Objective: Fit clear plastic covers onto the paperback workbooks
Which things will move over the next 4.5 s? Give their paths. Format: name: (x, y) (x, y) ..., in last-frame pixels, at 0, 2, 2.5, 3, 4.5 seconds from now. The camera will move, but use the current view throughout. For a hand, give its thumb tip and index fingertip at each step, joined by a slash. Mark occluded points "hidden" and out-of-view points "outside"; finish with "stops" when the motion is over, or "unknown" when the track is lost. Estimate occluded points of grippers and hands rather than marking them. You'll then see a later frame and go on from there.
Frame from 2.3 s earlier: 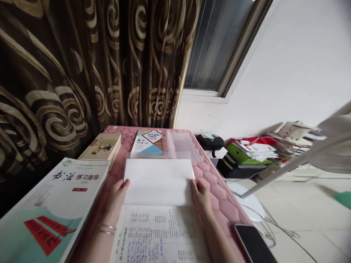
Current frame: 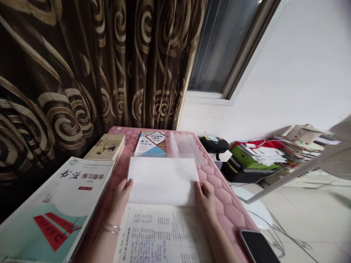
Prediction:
left hand: (136, 180)/(137, 183) (134, 179)/(133, 177) (137, 181)/(137, 181) stops

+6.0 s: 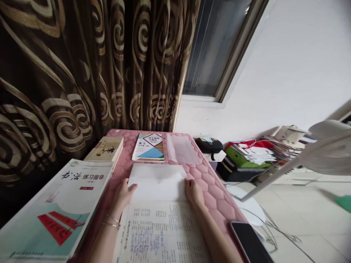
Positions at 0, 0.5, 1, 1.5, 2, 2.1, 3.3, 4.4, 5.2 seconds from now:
left hand: (134, 185)/(131, 182) (132, 186)/(132, 180) (162, 201)/(160, 186) (146, 200)/(143, 187) (163, 174)/(159, 165) (160, 172)/(157, 163) (157, 171)/(156, 162) (142, 171)/(139, 164) (138, 192)/(136, 183)
right hand: (187, 180)/(186, 184) (186, 179)/(187, 183) (183, 180)/(184, 175) (166, 194)/(166, 183) (171, 194)/(171, 184) (171, 195)/(172, 184) (172, 170)/(176, 164) (173, 169)/(177, 164) (135, 184)/(130, 177)

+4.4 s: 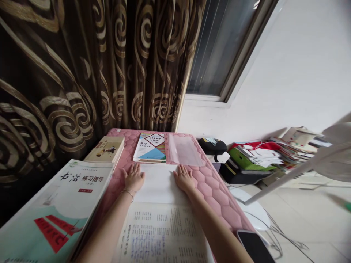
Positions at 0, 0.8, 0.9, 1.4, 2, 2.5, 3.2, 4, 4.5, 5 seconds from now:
open workbook with clear plastic cover: (161, 205) (161, 205) (161, 205) (161, 205) (161, 205) (161, 205) (161, 205) (162, 206) (161, 207) (156, 215)
left hand: (143, 172)/(140, 165) (139, 195)/(137, 186) (139, 196)/(138, 185) (139, 196)/(138, 186) (139, 196)/(138, 184) (139, 196)/(138, 185) (139, 196)/(137, 184) (142, 191)/(139, 186) (144, 190)/(140, 186) (136, 196)/(133, 187)
right hand: (175, 171)/(179, 166) (135, 186)/(131, 178) (134, 181)/(129, 175) (136, 187)/(130, 180) (133, 169)/(140, 155) (133, 177)/(140, 160) (133, 173)/(141, 158) outside/(145, 257) unknown

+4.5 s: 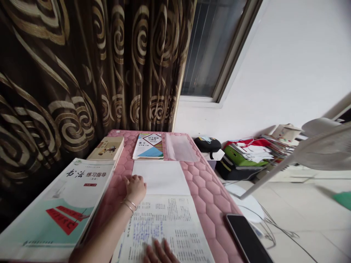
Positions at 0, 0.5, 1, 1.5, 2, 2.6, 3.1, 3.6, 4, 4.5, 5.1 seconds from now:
open workbook with clear plastic cover: (160, 199) (155, 205) stops
left hand: (144, 183)/(140, 181) (136, 189)/(133, 182) (184, 194)/(179, 184) (187, 196)/(181, 183) (187, 196)/(180, 183) (187, 196)/(181, 183) (178, 192)/(174, 181) (139, 180)/(135, 171) (150, 176)/(152, 169) (146, 175)/(139, 164) (162, 176)/(162, 166)

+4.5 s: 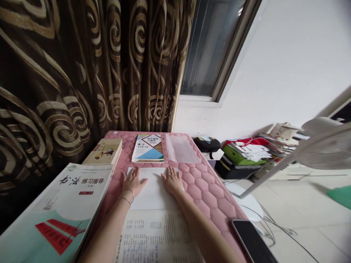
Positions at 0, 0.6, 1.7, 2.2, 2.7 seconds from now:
left hand: (147, 179)/(139, 168) (163, 180)/(163, 169) (135, 175)/(129, 169) (154, 178)/(151, 168) (147, 177)/(144, 168)
right hand: (162, 173)/(168, 167) (169, 173)/(174, 167) (169, 173)/(174, 166) (169, 173)/(174, 166) (155, 174)/(160, 167)

